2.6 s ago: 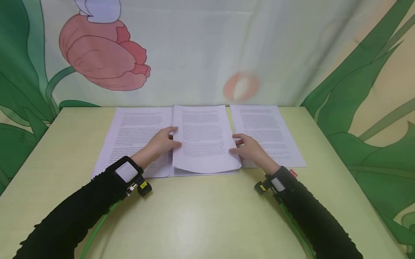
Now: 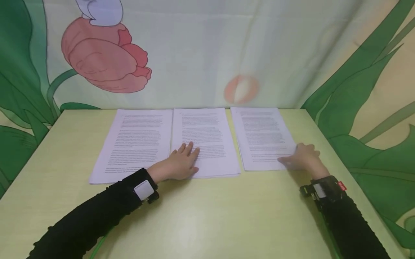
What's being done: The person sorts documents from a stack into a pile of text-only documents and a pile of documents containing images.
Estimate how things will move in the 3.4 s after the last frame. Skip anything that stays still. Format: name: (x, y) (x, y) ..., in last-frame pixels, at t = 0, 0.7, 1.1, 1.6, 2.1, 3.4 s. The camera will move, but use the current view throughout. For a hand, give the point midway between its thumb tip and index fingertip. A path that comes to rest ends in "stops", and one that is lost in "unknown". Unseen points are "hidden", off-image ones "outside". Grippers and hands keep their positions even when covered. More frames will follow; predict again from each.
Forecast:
bunch of printed text sheets: (265, 137) (264, 137) (262, 137) (264, 137) (268, 126) (202, 116)
right hand: (283, 155) (287, 152) (286, 153) (290, 149) (299, 145) (240, 136)

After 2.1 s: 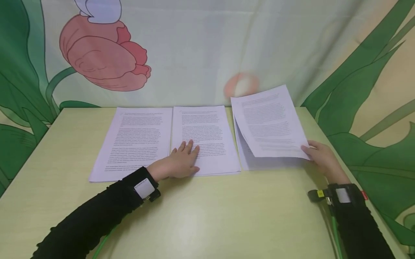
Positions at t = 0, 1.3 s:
bunch of printed text sheets: (268, 124) (202, 114)
right hand: (299, 143) (240, 134)

